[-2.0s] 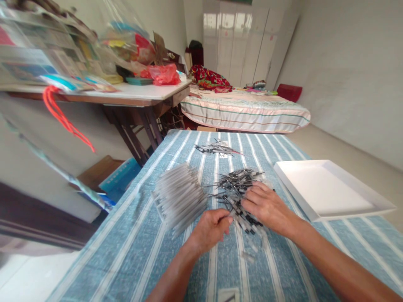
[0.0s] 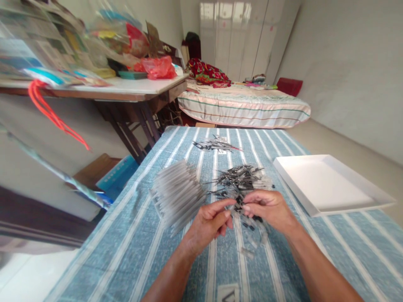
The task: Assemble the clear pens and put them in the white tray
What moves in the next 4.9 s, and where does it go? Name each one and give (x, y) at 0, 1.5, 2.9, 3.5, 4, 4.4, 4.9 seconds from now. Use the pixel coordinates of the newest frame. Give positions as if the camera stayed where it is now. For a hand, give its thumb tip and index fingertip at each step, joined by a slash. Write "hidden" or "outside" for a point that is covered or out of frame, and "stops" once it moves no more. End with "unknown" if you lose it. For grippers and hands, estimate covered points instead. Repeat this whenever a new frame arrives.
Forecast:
clear pen barrel: (225, 210) (230, 218) (231, 218) (231, 219) (231, 219) (232, 216) (228, 216)
left hand: (231, 212)/(236, 201) (235, 220)/(237, 226) (234, 222)/(235, 224) (234, 224)/(235, 226) (233, 221)/(233, 226) (233, 219)/(235, 223) (229, 219)/(229, 225)
right hand: (244, 208)/(244, 204) (239, 218)/(236, 215) (237, 215)/(241, 221) (238, 213)/(242, 222) (237, 216)/(237, 216) (237, 212)/(239, 215) (242, 204)/(241, 208)

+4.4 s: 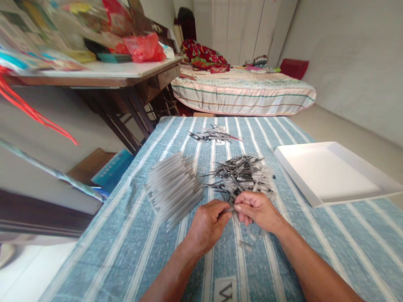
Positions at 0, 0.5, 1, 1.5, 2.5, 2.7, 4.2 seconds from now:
clear pen barrel: (229, 211) (225, 211) (207, 202) (201, 193) (201, 195) (207, 199) (212, 199)
left hand: (230, 214)/(232, 218) (226, 214)/(226, 220) (214, 195)/(210, 201) (208, 190)/(204, 191) (206, 189)/(204, 192) (210, 191)/(208, 194) (220, 195)/(220, 199)
right hand: (234, 207)/(236, 209) (239, 198)/(238, 202) (238, 205)/(239, 207) (237, 210)/(238, 212) (233, 215)/(233, 218) (233, 214)/(231, 217) (227, 211)/(226, 216)

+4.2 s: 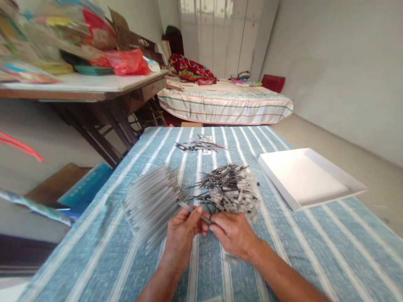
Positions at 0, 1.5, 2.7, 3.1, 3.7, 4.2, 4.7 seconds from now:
left hand: (205, 209)/(205, 213) (181, 216)/(182, 221) (202, 220)/(202, 225) (204, 221)/(203, 223) (209, 222)/(212, 223) (197, 210)/(198, 207) (203, 213)/(204, 210)

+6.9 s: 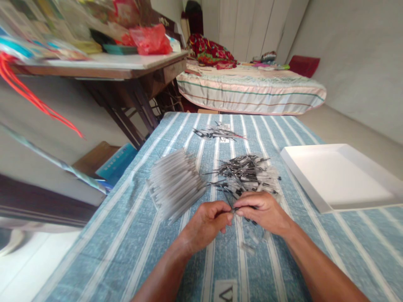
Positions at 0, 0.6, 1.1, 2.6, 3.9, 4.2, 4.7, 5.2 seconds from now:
clear pen barrel: (229, 212) (230, 215) (230, 213) (231, 214) (217, 202) (210, 198) (214, 202) (217, 202)
left hand: (233, 215)/(234, 224) (232, 218)/(234, 225) (232, 217)/(233, 223) (231, 218)/(232, 224) (223, 205)/(221, 209) (219, 196)/(214, 199) (215, 192)/(212, 195) (219, 194)/(216, 194)
right hand: (237, 212)/(233, 209) (235, 209)/(245, 224) (236, 210)/(243, 218) (237, 210)/(241, 218) (243, 226)/(248, 228) (257, 237)/(260, 240) (241, 227)/(243, 232) (235, 224)/(240, 230)

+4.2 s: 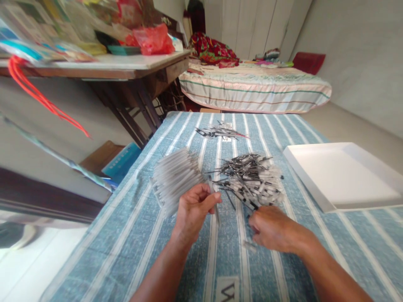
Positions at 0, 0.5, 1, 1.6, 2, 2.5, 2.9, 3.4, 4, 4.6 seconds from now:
clear pen barrel: (213, 196) (217, 200) (219, 200) (218, 200) (220, 198) (316, 172) hidden hidden hidden hidden
left hand: (222, 194)/(217, 197) (218, 190)/(215, 193) (222, 192)/(218, 192) (221, 193)/(220, 197) (224, 192)/(225, 197) (210, 188)/(206, 188) (193, 190)/(192, 194) (200, 197)/(199, 200) (216, 198)/(217, 197) (219, 201)/(224, 198)
right hand: (259, 235)/(262, 238) (243, 224)/(245, 230) (237, 222)/(243, 228) (234, 220)/(241, 230) (233, 212)/(234, 218) (327, 184)/(326, 188) (325, 195)/(324, 201) (325, 184)/(329, 191) (237, 206)/(238, 211) (264, 195)/(260, 200)

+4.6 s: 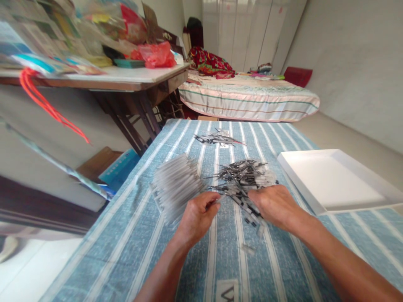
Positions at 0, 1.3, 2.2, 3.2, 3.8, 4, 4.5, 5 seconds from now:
clear pen barrel: (217, 200) (223, 197) (228, 206) (232, 210) (232, 219) stops
black pen refill: hidden hidden (244, 207) (239, 204) (240, 214) (240, 216) hidden hidden
left hand: (218, 205)/(223, 202) (226, 205)/(224, 201) (232, 213)/(235, 200) (237, 216)/(240, 210) (236, 225)/(242, 229) stops
right hand: (260, 199)/(257, 203) (250, 211)/(246, 212) (249, 209)/(246, 207) (241, 204)/(239, 203) (242, 217)/(241, 219) (243, 218)/(242, 220) (241, 217)/(245, 228) (241, 214)/(246, 226)

